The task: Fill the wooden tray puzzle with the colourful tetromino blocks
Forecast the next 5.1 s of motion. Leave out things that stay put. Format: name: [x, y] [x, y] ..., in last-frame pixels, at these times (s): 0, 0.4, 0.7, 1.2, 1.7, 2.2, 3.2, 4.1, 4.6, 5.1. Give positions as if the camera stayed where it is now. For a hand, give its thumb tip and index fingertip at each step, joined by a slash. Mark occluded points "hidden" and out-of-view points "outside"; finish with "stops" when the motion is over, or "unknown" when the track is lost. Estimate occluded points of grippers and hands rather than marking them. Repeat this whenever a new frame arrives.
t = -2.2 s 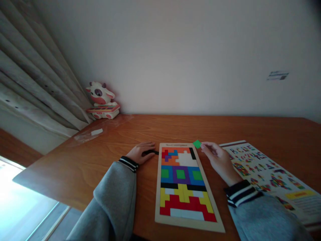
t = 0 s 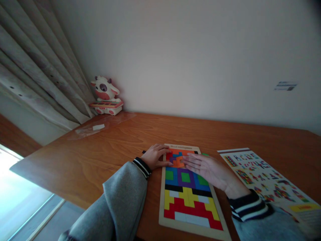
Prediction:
blue block: [177, 156] [177, 156] [177, 156] [177, 156] [179, 150] [181, 145] [176, 144] [180, 146] stops
purple block: [172, 160] [172, 160] [172, 160] [172, 160] [172, 160] [172, 160] [179, 159] [185, 148] stops
orange block: [179, 162] [187, 164] [185, 156] [176, 142] [177, 142] hidden hidden hidden hidden hidden
orange block: [178, 165] [178, 165] [178, 165] [178, 165] [178, 165] [178, 165] [178, 165] [178, 165] [179, 160] [184, 161]
left hand: [172, 167]/[172, 153] [180, 168]/[178, 153] [187, 160]/[186, 154] [173, 140]/[170, 142] [177, 144]/[176, 143] [181, 150]/[180, 149] [177, 146]/[176, 146] [183, 152]/[182, 151] [180, 148]/[180, 149] [181, 149]/[180, 149]
right hand: [193, 155]/[186, 156] [186, 159]/[186, 156] [186, 155]/[187, 154] [186, 160]/[183, 148] [186, 154]/[181, 153] [185, 151]/[184, 147] [180, 164]/[181, 159] [186, 152]/[189, 153] [181, 165]/[183, 162] [186, 166]/[189, 161]

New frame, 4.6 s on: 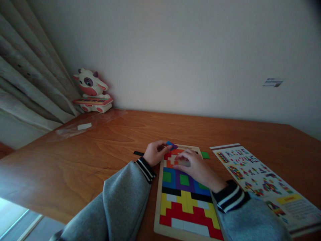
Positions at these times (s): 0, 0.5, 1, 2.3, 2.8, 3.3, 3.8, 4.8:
blue block: [170, 143] [171, 144] [173, 147] [169, 142] [176, 146] [177, 147] [171, 141] [169, 139]
orange block: [171, 163] [176, 163] [185, 152] hidden hidden hidden hidden hidden
left hand: [173, 147]/[173, 148] [174, 148]/[173, 148] [177, 153]/[176, 151] [173, 146]/[172, 145] [177, 152]/[175, 150] [176, 151]/[175, 151] [173, 145]/[171, 144] [171, 143]/[169, 142]
right hand: [174, 165]/[176, 161] [179, 165]/[182, 160] [180, 151]/[183, 151] [188, 150]/[185, 147] [181, 152]/[181, 153] [181, 152]/[180, 151] [194, 145]/[193, 143] [180, 162]/[180, 155]

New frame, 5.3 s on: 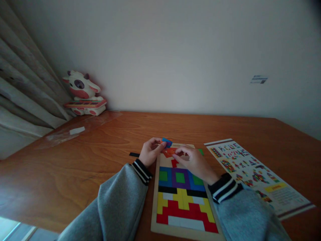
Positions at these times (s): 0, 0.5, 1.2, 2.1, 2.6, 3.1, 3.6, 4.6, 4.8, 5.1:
blue block: [166, 141] [164, 140] [164, 139] [166, 141] [166, 142] [168, 143] [173, 146] [204, 148] stops
purple block: [169, 145] [167, 143] [167, 143] [168, 144] [168, 146] [169, 147] [172, 151] [165, 140] stops
red zigzag block: [175, 163] [175, 163] hidden [176, 161] [178, 160] [179, 155] [181, 151] [196, 149] [199, 149] [199, 149]
orange block: [170, 152] [183, 142] [165, 156] stops
left hand: [167, 143]/[165, 143] [164, 141]/[164, 142] [164, 140]/[163, 142] [166, 142]/[165, 143] [167, 143]/[165, 140] [168, 145]/[166, 144] [171, 148]/[172, 147] [163, 140]/[163, 141] stops
right hand: [173, 154]/[175, 156] [186, 144]/[186, 138] [169, 162]/[166, 162] [176, 163]/[176, 159] [177, 165]/[175, 158] [177, 156]/[177, 152] [176, 151]/[174, 148] [198, 145]/[198, 147] [191, 146]/[189, 143] [180, 155]/[175, 152]

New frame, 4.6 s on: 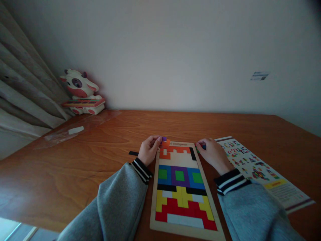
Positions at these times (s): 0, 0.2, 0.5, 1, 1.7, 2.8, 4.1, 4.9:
purple block: [164, 139] [164, 138] [164, 140] [165, 141] [165, 141] [167, 147] [165, 143] [165, 144]
orange block: [165, 155] [165, 155] [165, 155] [166, 158] [169, 162] [172, 155] [180, 141] [176, 145]
left hand: [163, 138]/[162, 139] [163, 138]/[163, 139] [163, 140]/[163, 141] [164, 140]/[165, 141] [164, 140]/[164, 141] [164, 147]/[165, 147] [161, 144]/[162, 144] [162, 144]/[163, 145]
right hand: [198, 143]/[198, 145] [191, 144]/[188, 141] [179, 154]/[174, 150] [178, 156]/[175, 149] [171, 165]/[168, 164] [174, 158]/[171, 157] [180, 145]/[180, 142] [178, 148]/[176, 144]

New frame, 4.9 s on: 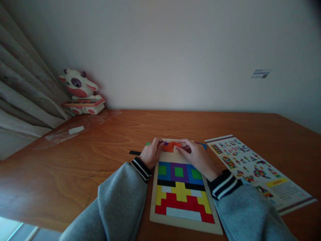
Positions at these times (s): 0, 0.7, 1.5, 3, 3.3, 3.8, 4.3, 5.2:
purple block: [166, 143] [166, 144] [166, 144] [163, 140] [158, 135] [151, 133] [147, 135] [145, 139]
red zigzag block: [200, 146] [200, 146] [200, 146] [200, 146] [200, 146] [201, 144] [204, 142] [205, 140]
orange block: hidden hidden hidden [166, 143] [162, 136] [155, 128] [151, 133] [148, 136]
orange block: [177, 144] [182, 140] [179, 154] [180, 148] stops
left hand: [162, 144]/[163, 144] [163, 144]/[164, 144] [163, 145]/[164, 145] [160, 140]/[160, 140] [157, 135]/[157, 136] [149, 132]/[148, 130] [146, 134]/[146, 134] [144, 137]/[145, 137]
right hand: [179, 147]/[177, 143] [184, 144]/[183, 143] [185, 157]/[184, 157] [202, 133]/[200, 130] [224, 126]/[223, 124] [199, 147]/[198, 143] [200, 145]/[200, 142] [197, 141]/[194, 139]

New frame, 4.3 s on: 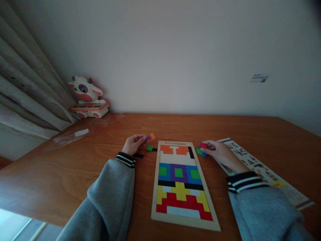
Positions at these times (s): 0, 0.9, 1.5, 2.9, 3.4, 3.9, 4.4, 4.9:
blue block: [204, 154] [204, 147] hidden hidden hidden hidden hidden [203, 146]
orange block: [180, 151] [180, 151] [180, 151] [182, 158] [182, 158] [180, 160] [176, 162] [173, 161]
orange block: [185, 149] [185, 149] [185, 149] [185, 154] [184, 154] [183, 157] [180, 158] [176, 157]
left hand: [148, 137]/[147, 137] [146, 139]/[146, 140] [160, 147]/[164, 145] [179, 160]/[180, 155] [180, 160]/[180, 157] [178, 162]/[178, 159] [163, 153]/[167, 150] [160, 151]/[164, 148]
right hand: [200, 148]/[200, 145] [197, 144]/[193, 143] [186, 155]/[181, 146] [191, 151]/[186, 147] [193, 157]/[188, 148] [194, 155]/[186, 152] [187, 156]/[182, 154] [183, 163]/[176, 161]

